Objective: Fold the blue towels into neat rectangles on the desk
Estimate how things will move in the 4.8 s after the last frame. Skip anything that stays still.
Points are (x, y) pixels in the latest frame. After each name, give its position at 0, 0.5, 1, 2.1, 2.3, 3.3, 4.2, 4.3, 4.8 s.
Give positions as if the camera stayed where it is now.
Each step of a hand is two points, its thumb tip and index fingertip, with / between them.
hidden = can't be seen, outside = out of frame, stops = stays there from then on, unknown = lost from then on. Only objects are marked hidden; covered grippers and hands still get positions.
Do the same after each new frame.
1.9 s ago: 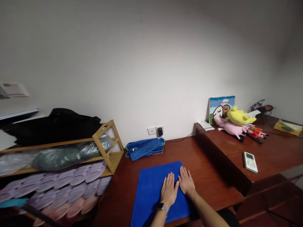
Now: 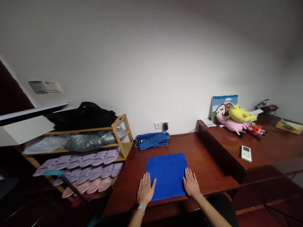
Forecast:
left hand: (155, 179)/(148, 173) (157, 178)/(151, 171) (180, 184)/(177, 174) (159, 190)/(157, 179) (184, 188)/(183, 176) (153, 190)/(147, 181) (162, 175)/(158, 168) (157, 176)/(152, 169) (156, 178)/(152, 170)
right hand: (184, 177)/(185, 169) (184, 180)/(185, 172) (185, 181)/(185, 173) (185, 186)/(186, 177) (186, 187)/(186, 177) (183, 172)/(184, 165) (182, 173)/(184, 165) (182, 173)/(184, 166) (180, 164)/(182, 159)

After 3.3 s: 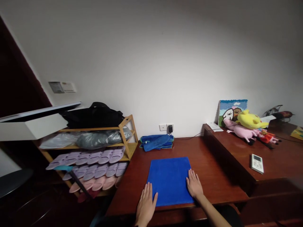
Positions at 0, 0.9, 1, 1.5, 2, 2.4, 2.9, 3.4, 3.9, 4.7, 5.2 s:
left hand: (156, 193)/(150, 183) (166, 178)/(161, 171) (160, 179)/(156, 171) (159, 180)/(156, 172) (167, 171)/(164, 165) (170, 169)/(165, 163) (157, 171)/(152, 165) (165, 167)/(162, 160) (176, 163)/(173, 158) (162, 163)/(160, 158) (180, 164)/(178, 158)
right hand: (187, 177)/(189, 170) (187, 177)/(188, 170) (186, 178)/(188, 170) (185, 169)/(186, 163) (185, 169)/(186, 163) (185, 168)/(186, 162) (184, 163)/(185, 158) stops

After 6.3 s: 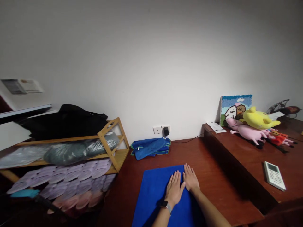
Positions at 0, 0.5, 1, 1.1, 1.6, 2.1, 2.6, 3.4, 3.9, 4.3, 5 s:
left hand: (182, 182)/(179, 172) (156, 184)/(151, 176) (155, 184)/(150, 176) (155, 183)/(151, 175) (185, 189)/(181, 179) (152, 196)/(147, 186) (159, 195)/(156, 183) (152, 209)/(146, 195) (151, 209)/(147, 195) (173, 208)/(169, 191) (147, 224)/(142, 207)
right hand: (184, 173)/(185, 165) (183, 172)/(185, 164) (186, 185)/(188, 175) (186, 185)/(188, 175) (186, 185)/(187, 175) (186, 185)/(188, 175) (187, 196)/(189, 184) (188, 196)/(189, 183) (191, 210)/(192, 194) stops

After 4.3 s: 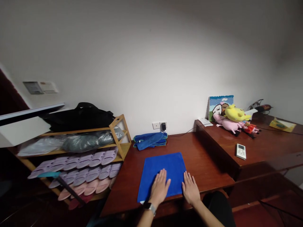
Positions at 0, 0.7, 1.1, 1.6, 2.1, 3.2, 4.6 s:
left hand: (170, 180)/(166, 171) (149, 194)/(145, 184) (150, 194)/(145, 184) (151, 191)/(147, 181) (178, 178)/(175, 170) (161, 177)/(158, 168) (153, 172)/(149, 166)
right hand: (183, 183)/(184, 173) (183, 183)/(184, 174) (183, 177)/(184, 169) (181, 175)/(183, 167) (182, 175)/(182, 167) (179, 168)/(181, 161) (177, 161)/(179, 155)

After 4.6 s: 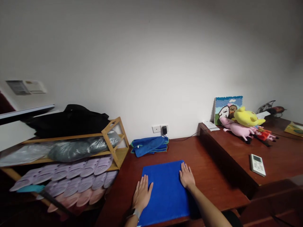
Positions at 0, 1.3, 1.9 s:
left hand: (152, 184)/(147, 176) (151, 180)/(147, 173) (182, 170)/(179, 163)

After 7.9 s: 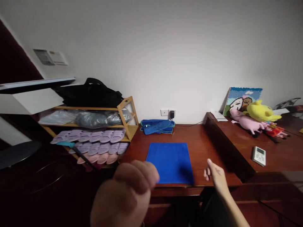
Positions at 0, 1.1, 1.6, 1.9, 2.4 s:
left hand: (129, 177)/(129, 173) (157, 147)/(160, 147) unknown
right hand: (208, 160)/(209, 174) (184, 150)/(185, 145) (184, 149)/(185, 145) (183, 150)/(185, 146) (182, 148)/(183, 144)

